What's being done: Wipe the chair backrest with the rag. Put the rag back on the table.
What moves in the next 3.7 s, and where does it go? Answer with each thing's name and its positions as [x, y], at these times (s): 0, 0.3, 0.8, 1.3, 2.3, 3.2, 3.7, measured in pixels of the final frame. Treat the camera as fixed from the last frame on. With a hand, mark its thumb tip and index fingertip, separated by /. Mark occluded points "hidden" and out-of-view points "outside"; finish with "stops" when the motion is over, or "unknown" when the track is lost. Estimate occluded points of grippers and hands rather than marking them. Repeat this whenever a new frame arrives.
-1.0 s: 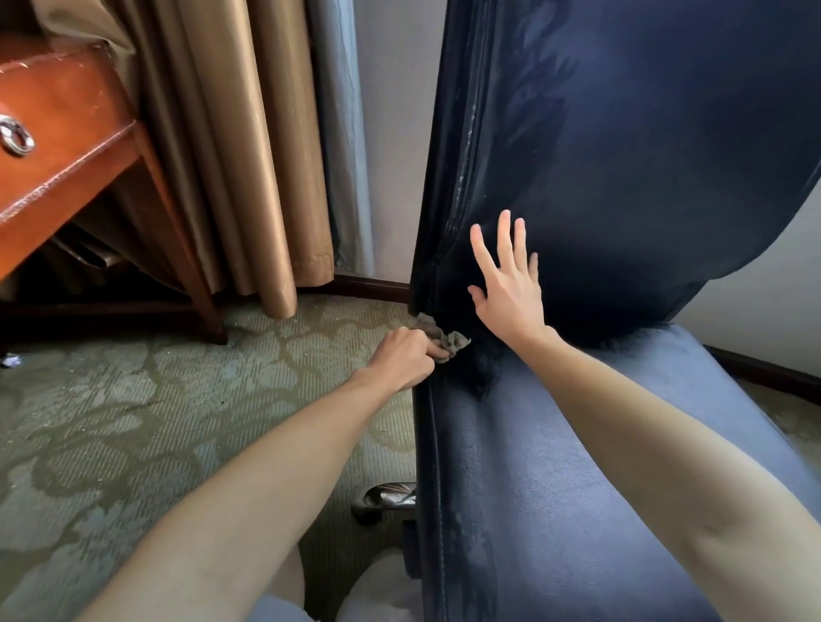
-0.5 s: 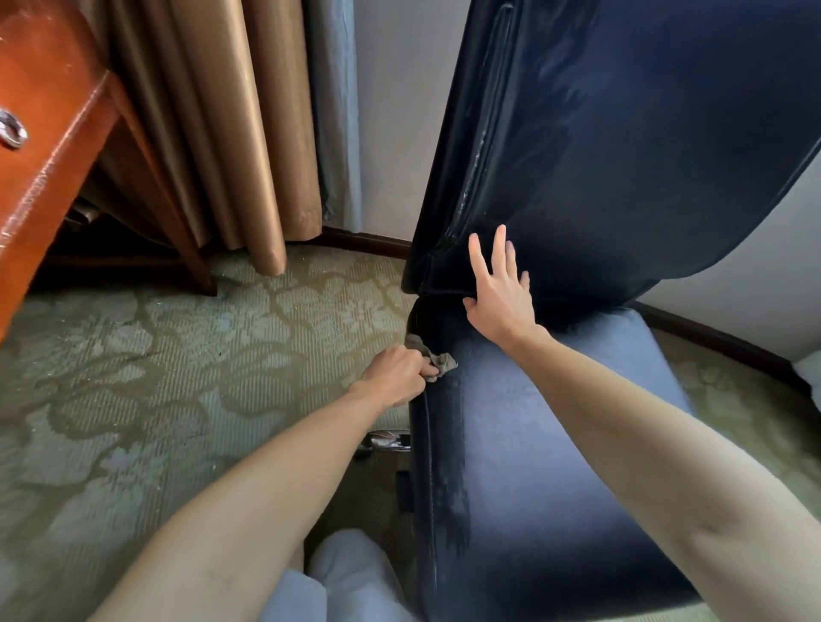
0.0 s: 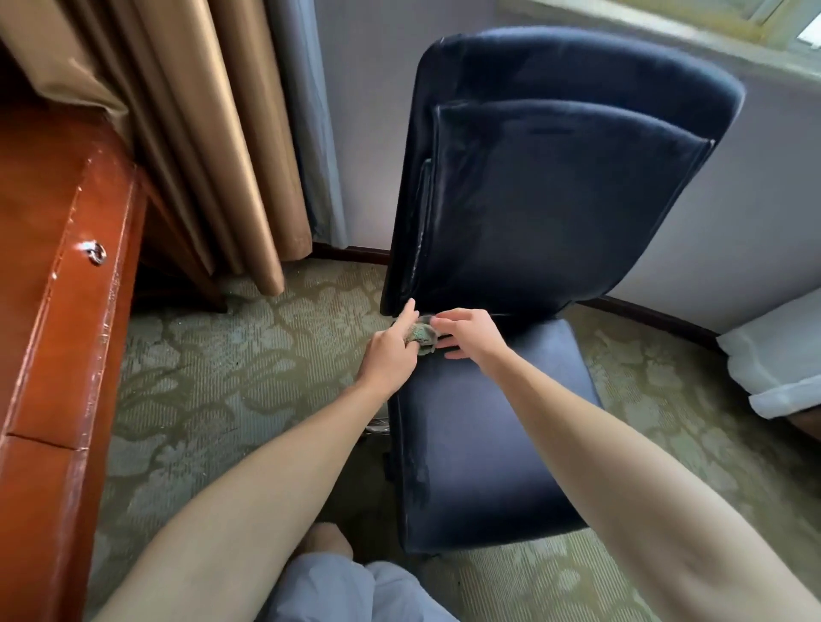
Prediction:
crumpled grey-green rag: [423, 335] [452, 310] [470, 291] [529, 296] outside hidden outside
left hand: [410, 343]/[409, 299] [441, 319]/[431, 256] [441, 256]/[434, 234] [491, 310]/[461, 263] outside unknown
right hand: [434, 321]/[431, 320] [443, 290]/[438, 291] [482, 286]/[483, 271] [536, 283]/[526, 265] outside unknown

